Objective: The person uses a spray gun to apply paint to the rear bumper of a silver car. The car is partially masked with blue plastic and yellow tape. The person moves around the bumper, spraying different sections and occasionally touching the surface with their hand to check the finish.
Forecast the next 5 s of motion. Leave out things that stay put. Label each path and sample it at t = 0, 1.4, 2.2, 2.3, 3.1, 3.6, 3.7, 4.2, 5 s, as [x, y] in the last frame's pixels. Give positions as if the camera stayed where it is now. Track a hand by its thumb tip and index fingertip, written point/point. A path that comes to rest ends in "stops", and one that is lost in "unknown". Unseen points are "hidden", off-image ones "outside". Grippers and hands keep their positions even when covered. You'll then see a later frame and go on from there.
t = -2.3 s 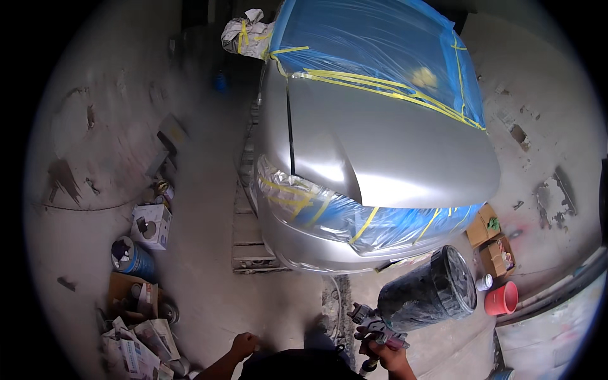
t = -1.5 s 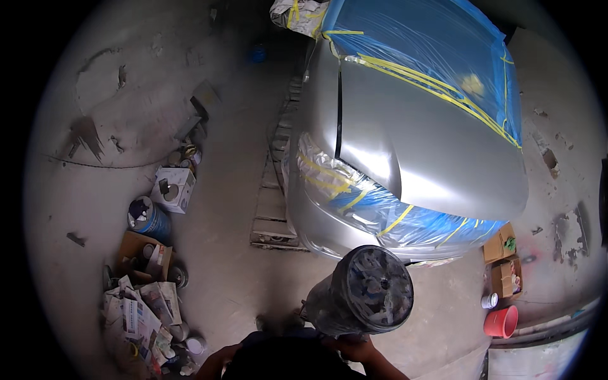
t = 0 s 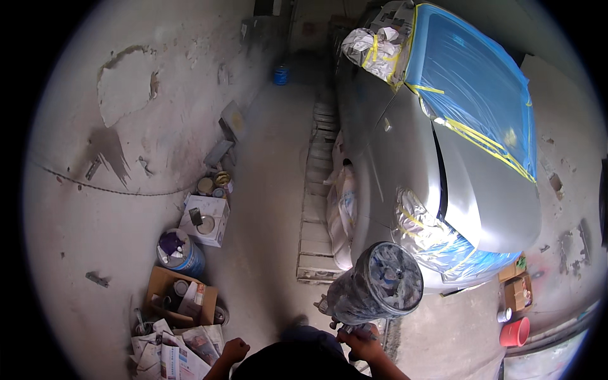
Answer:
paint spray gun with black cup: [367, 291] outside outside outside [387, 365] [385, 350] [396, 349] [423, 347] [397, 350]
left hand: [247, 347]/[244, 347] [271, 258]/[268, 258] [286, 274]/[281, 273] [287, 273]/[283, 272] [286, 271]/[280, 268] [282, 269]/[278, 268] [282, 269]/[278, 268] [287, 263]/[284, 262] [394, 210]/[398, 192]
right hand: [339, 336]/[344, 339] [363, 370]/[376, 365] outside/[395, 375] outside/[393, 376] [347, 359]/[349, 358] [341, 347]/[348, 342] [348, 342]/[354, 338] [374, 322]/[376, 324] [345, 326]/[344, 323]

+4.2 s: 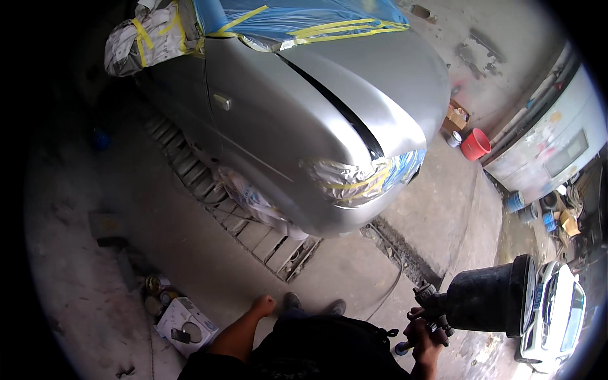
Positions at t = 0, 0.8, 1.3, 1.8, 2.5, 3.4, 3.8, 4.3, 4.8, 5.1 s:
paint spray gun with black cup: [470, 304] [451, 318] [451, 317] [451, 311] [451, 313] [452, 321] [467, 324] [478, 358] [510, 370] [513, 369]
left hand: [277, 301]/[273, 301] [316, 185]/[302, 164] [309, 183]/[296, 166] [317, 186]/[304, 164] [332, 189]/[324, 164] [361, 218]/[367, 197] [417, 269]/[417, 265] [437, 335]/[447, 324] [473, 365]/[489, 359] [478, 366]/[494, 362]
right hand: [417, 321]/[417, 315] [397, 339]/[394, 338] [398, 341]/[395, 337] [400, 334]/[400, 333] [404, 335]/[403, 332] [409, 344]/[408, 333] [423, 337]/[422, 336] [432, 360]/[431, 350] [472, 376]/[469, 361] [476, 377]/[473, 364]

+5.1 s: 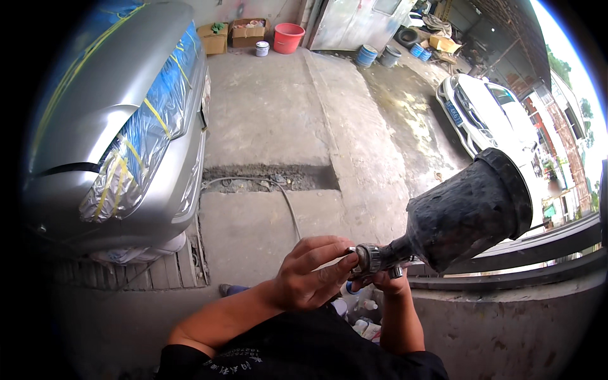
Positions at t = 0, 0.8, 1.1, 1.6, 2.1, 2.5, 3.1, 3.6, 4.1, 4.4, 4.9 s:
paint spray gun with black cup: [443, 226] [409, 196] [372, 173] [328, 161] [308, 167] [297, 161] [290, 150] [288, 151] [289, 148] [295, 148] [296, 148]
left hand: [342, 271]/[358, 256] [305, 243]/[313, 226] [306, 234]/[303, 234] [334, 220]/[282, 152] [345, 208]/[300, 163] [337, 205]/[297, 154] [303, 177]/[294, 169] [294, 167]/[296, 164] [286, 162]/[296, 166] [298, 165]/[305, 164] [294, 163]/[299, 164]
right hand: [375, 277]/[360, 258] [357, 246]/[352, 233] [342, 232]/[342, 220] [318, 232]/[321, 216] [308, 244]/[313, 219] [311, 256]/[310, 221] [309, 240]/[311, 211] [311, 239]/[318, 210] [314, 238]/[323, 211] stops

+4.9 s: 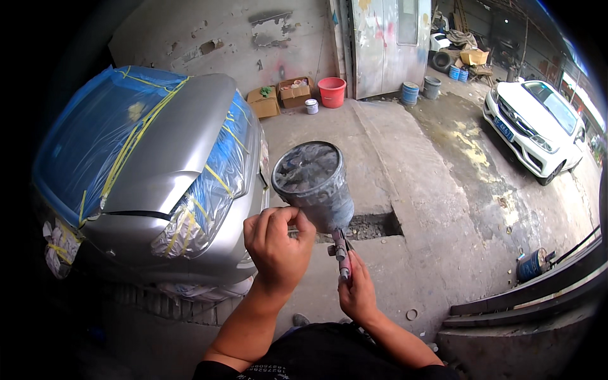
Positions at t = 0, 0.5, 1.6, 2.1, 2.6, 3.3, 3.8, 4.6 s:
left hand: [295, 215]/[294, 215] [298, 218]/[295, 218] [281, 227]/[284, 223] [299, 218]/[296, 219] [310, 210]/[311, 218] [309, 208]/[313, 214] [305, 208]/[310, 213] [301, 210]/[305, 215]
right hand: [346, 278]/[351, 253] [345, 278]/[348, 253] [337, 284]/[338, 275] [338, 282]/[338, 267] [342, 278]/[344, 258] [351, 275]/[355, 252] [351, 275]/[353, 253] [350, 277]/[352, 259]

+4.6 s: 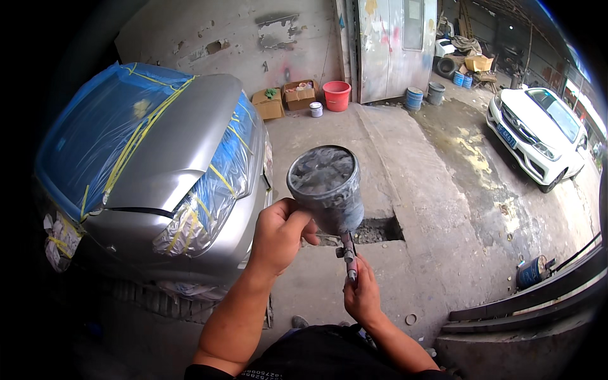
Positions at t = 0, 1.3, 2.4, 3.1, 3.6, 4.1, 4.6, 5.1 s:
paint spray gun with black cup: [333, 204] [331, 205] [339, 202] [340, 202] [342, 203] [346, 203] stops
left hand: [307, 211]/[310, 217] [306, 213]/[310, 220] [319, 209]/[311, 211] [315, 208]/[310, 212] [309, 211]/[306, 214] [307, 235]/[306, 237] [315, 235]/[315, 206] [323, 242]/[324, 212]
right hand: [352, 279]/[354, 261] [350, 279]/[352, 263] [350, 280]/[353, 259] [347, 281]/[349, 262] [348, 284]/[348, 262] [348, 284]/[348, 266] [348, 286]/[347, 268] [348, 286]/[348, 272]

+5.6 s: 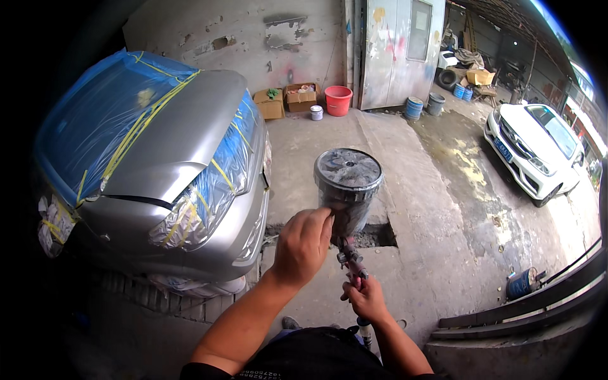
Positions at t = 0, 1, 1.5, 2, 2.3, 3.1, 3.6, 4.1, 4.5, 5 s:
paint spray gun with black cup: [348, 207] [337, 210] [330, 209] [325, 208] [331, 210] [371, 212] [339, 215] [273, 236] [236, 233] [220, 228]
left hand: [328, 220]/[327, 211] [315, 219]/[312, 213] [301, 218]/[301, 213] [298, 217]/[299, 212] [284, 226]/[286, 222] [239, 365]/[240, 364] outside/[237, 379] outside outside outside
right hand: [346, 286]/[346, 273] [343, 288]/[343, 270] [341, 286]/[343, 270] [340, 284]/[343, 266] [342, 286]/[344, 268] [358, 286]/[359, 271] [331, 296]/[331, 277] [272, 322]/[276, 296] [249, 321]/[251, 294] [238, 309]/[242, 300]

